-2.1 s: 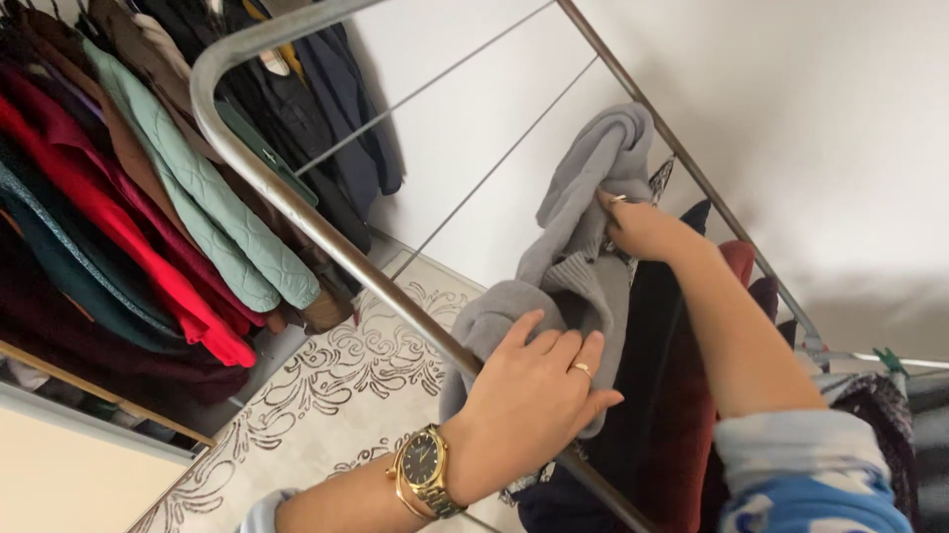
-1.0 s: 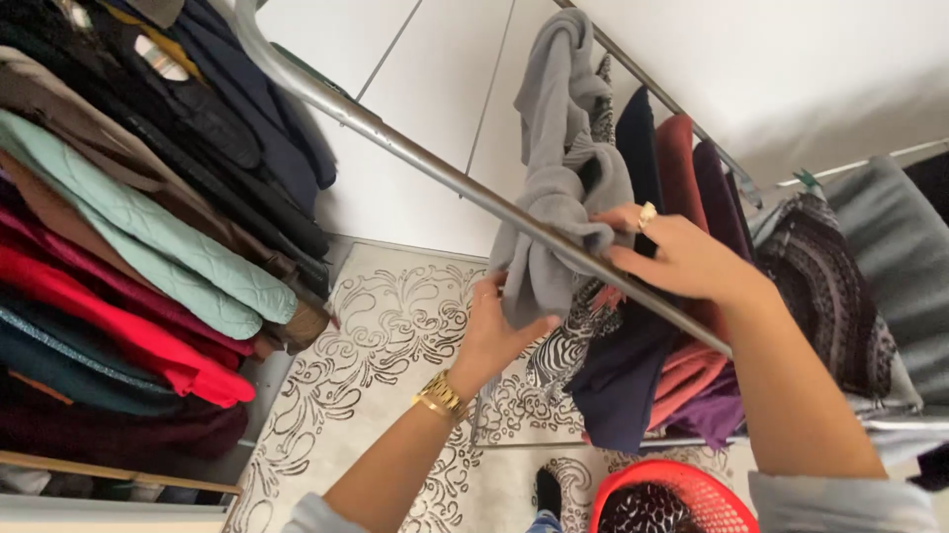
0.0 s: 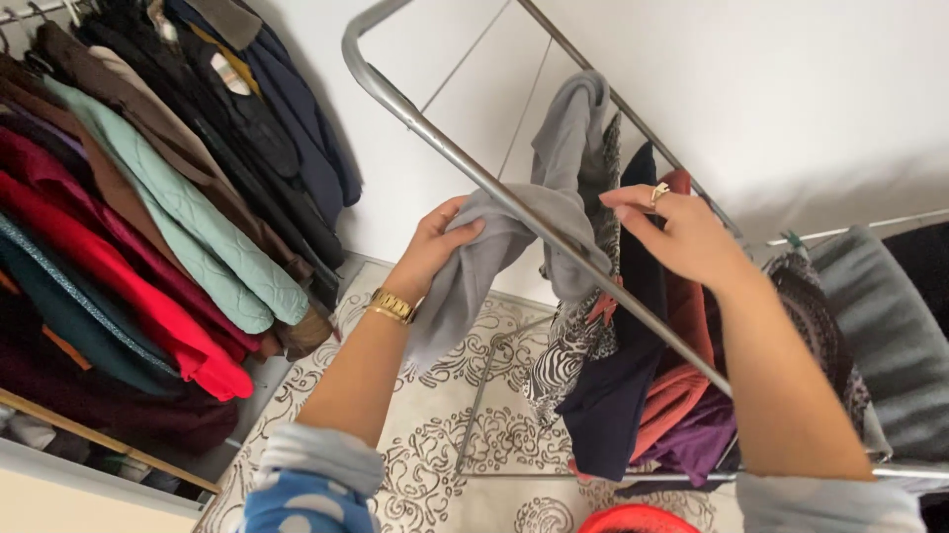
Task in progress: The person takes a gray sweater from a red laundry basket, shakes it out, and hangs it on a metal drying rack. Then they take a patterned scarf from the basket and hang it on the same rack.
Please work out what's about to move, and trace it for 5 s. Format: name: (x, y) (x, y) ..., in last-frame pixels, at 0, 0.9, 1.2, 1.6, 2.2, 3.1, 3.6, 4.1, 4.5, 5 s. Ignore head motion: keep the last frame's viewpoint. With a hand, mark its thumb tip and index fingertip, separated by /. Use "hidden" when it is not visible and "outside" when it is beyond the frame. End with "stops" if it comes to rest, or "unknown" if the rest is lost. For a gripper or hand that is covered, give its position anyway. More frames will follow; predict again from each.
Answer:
gray knit sweater: (541, 215) (566, 201) (576, 204) (560, 212) (561, 221) (579, 215) (583, 211) (587, 210) (570, 216) (559, 224)
left hand: (486, 224)/(483, 197) (531, 238)/(530, 213) (503, 258)/(503, 236) (474, 209)/(475, 198) (501, 205)/(503, 199) (565, 209)/(567, 172) (569, 209)/(569, 178) (559, 241)/(561, 210) (556, 251)/(560, 224) (547, 242)/(549, 230)
right hand: (621, 212)/(603, 195) (597, 172)/(610, 135) (655, 183)/(682, 159) (610, 245)/(631, 228) (601, 256)/(613, 212) (659, 201)/(634, 153) (654, 209)/(666, 165) (656, 214)/(682, 172) (602, 249)/(601, 226) (619, 208)/(587, 166)

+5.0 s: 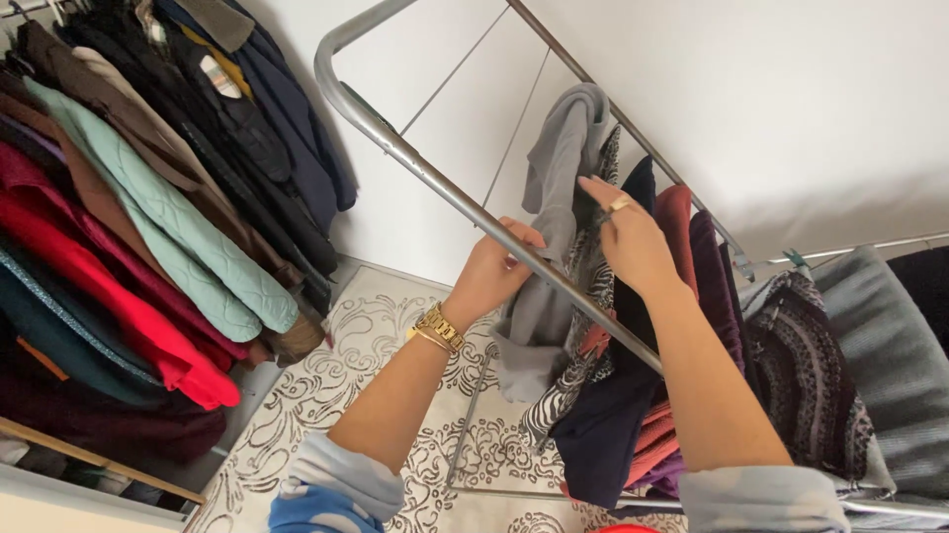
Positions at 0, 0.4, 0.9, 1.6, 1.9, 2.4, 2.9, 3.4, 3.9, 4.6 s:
gray knit sweater: (552, 237) (548, 228) (552, 238) (558, 217) (554, 260) (559, 271) (558, 261) (558, 261) (547, 233) (542, 246)
left hand: (539, 258)/(541, 245) (531, 261)/(550, 245) (530, 273)/(534, 264) (540, 337)/(529, 301) (479, 341)/(479, 337) (456, 356)/(454, 361) (499, 274)/(499, 277) (567, 167)/(570, 166) (575, 142)/(578, 137) (557, 184)/(554, 202)
right hand: (613, 224)/(581, 181) (577, 211)/(550, 195) (577, 175)/(570, 174) (542, 240)/(524, 253) (563, 234)/(542, 242) (565, 235)/(542, 245) (573, 229)/(561, 228) (620, 136)/(611, 135) (602, 121)/(597, 117) (565, 121)/(582, 129)

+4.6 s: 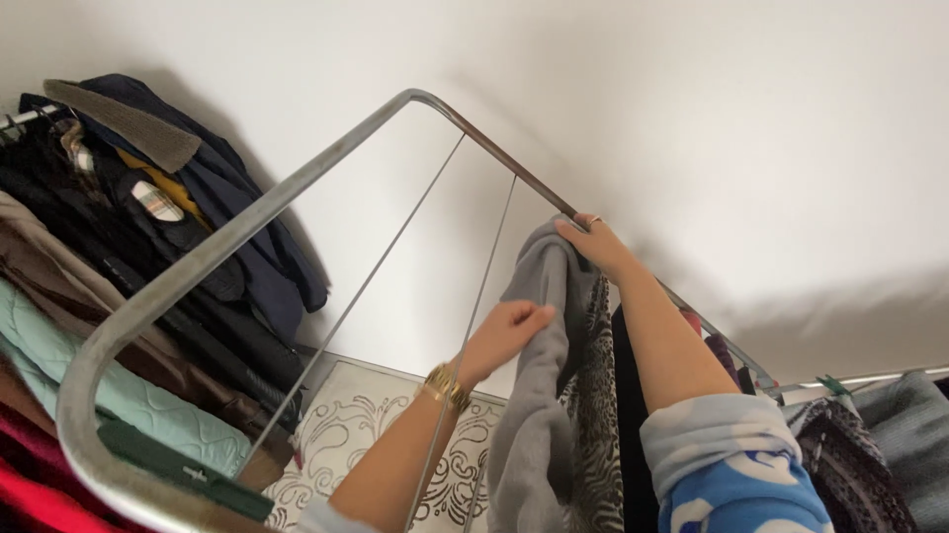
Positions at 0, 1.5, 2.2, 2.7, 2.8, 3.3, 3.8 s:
gray knit sweater: (534, 370) (538, 394) (536, 397) (548, 394) (549, 394) (546, 395) (539, 402)
left hand: (546, 311)/(544, 329) (558, 359)/(565, 301) (568, 348)/(576, 318) (575, 351)/(576, 329) stops
right hand: (553, 220)/(576, 218) (584, 271)/(583, 266) (557, 244)/(570, 252) (671, 204)/(668, 212) (704, 205)/(700, 210) (717, 214)/(710, 217) (590, 242)/(582, 243)

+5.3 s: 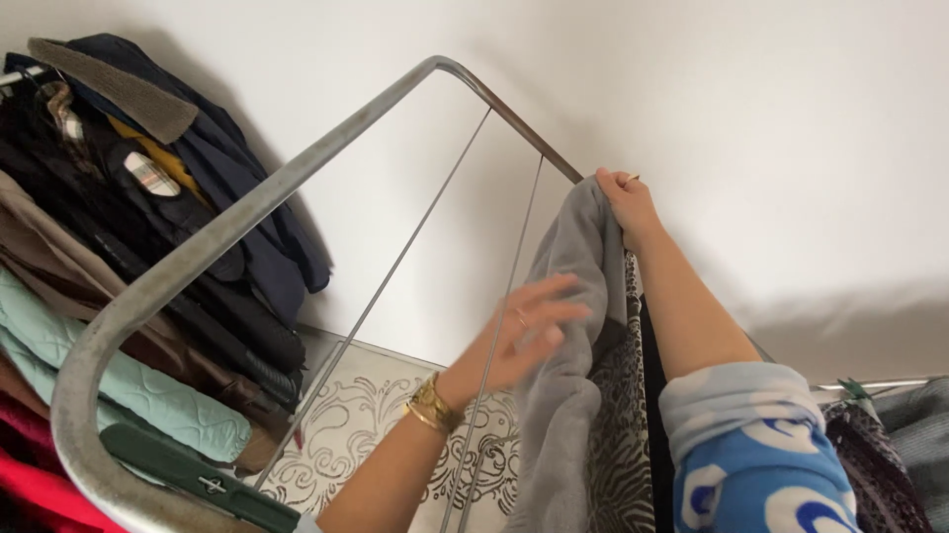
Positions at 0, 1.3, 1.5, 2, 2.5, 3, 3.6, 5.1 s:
gray knit sweater: (566, 355) (542, 348) (545, 346) (545, 357) (541, 447) (557, 503) stops
left hand: (563, 334)/(590, 317) (590, 484)/(553, 486) (591, 473)/(557, 480) (588, 446)/(562, 455) (549, 475)/(569, 409) outside outside outside
right hand: (601, 171)/(598, 187) (573, 244)/(564, 268) (571, 239)/(566, 263) (570, 252)/(555, 235) (583, 402)/(567, 353) outside outside outside

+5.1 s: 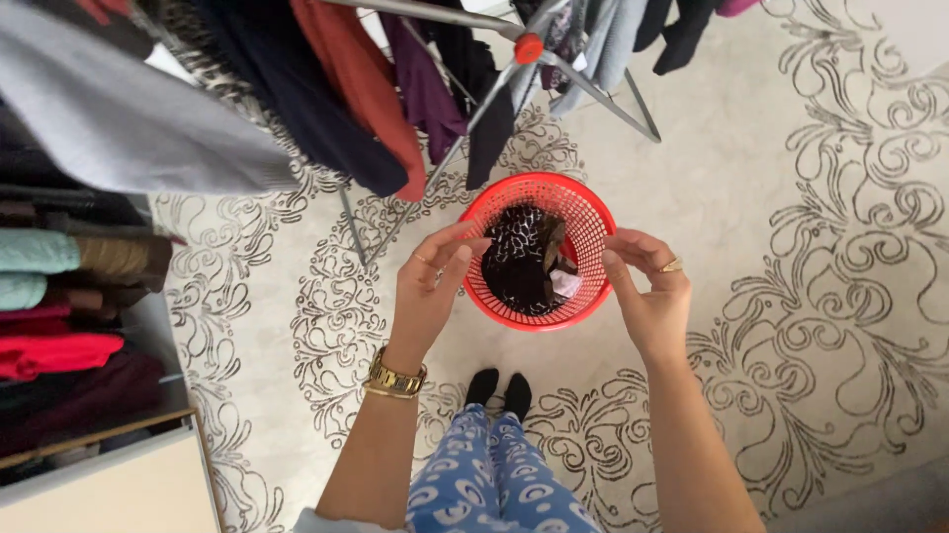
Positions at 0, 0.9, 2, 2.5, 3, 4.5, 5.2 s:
olive patterned scarf: (553, 244) (553, 244) (560, 282) (552, 297) (535, 325) (627, 260) (558, 333)
left hand: (468, 252)/(472, 222) (501, 302)/(507, 295) (495, 315)/(502, 311) (495, 322)/(504, 317) (492, 329)/(499, 318) (542, 291)/(549, 266) (601, 230)/(599, 203)
right hand: (604, 256)/(618, 234) (596, 326)/(604, 314) (558, 314)/(560, 314) (561, 320)/(563, 326) (569, 315)/(568, 317) (857, 38)/(845, 38) (623, 271)/(646, 249)

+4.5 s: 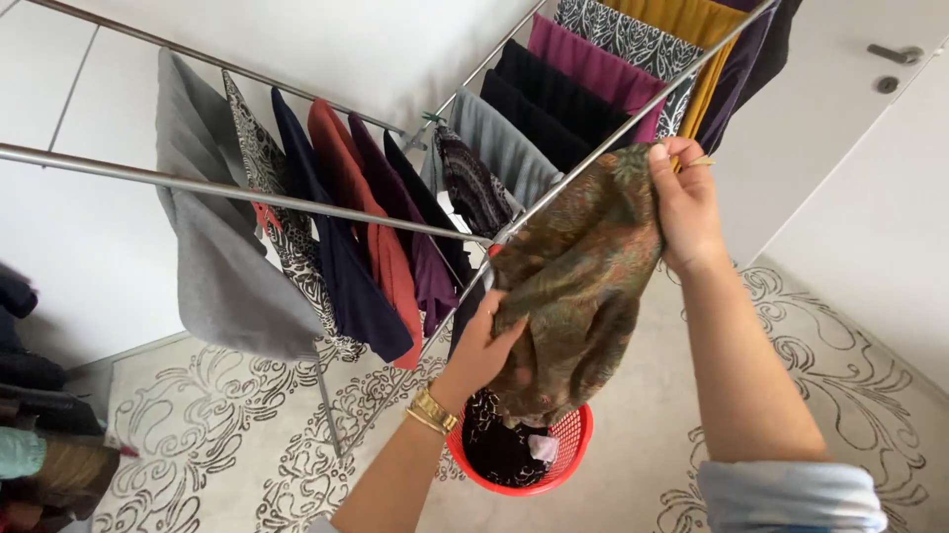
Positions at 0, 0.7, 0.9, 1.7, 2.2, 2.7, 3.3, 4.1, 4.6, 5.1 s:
olive patterned scarf: (575, 281) (537, 333) (537, 335) (591, 357) (614, 318) (653, 318) (640, 328) (587, 354) (590, 337) (633, 286)
left hand: (519, 328)/(522, 309) (555, 251)/(551, 245) (572, 237)/(552, 227) (530, 284)/(528, 268) (562, 291)/(557, 258) (611, 297)/(612, 274) (594, 268)/(600, 252) (603, 257)/(614, 242) (576, 301)/(565, 274) (576, 344)/(572, 314)
right hand: (658, 148)/(654, 151) (574, 282)/(585, 267) (553, 294)/(574, 275) (730, 177)/(735, 176) (673, 181)/(679, 176) (717, 171)/(720, 168) (779, 179)/(776, 179) (608, 277)/(610, 284) (607, 207)/(608, 210) (685, 150)/(685, 153)

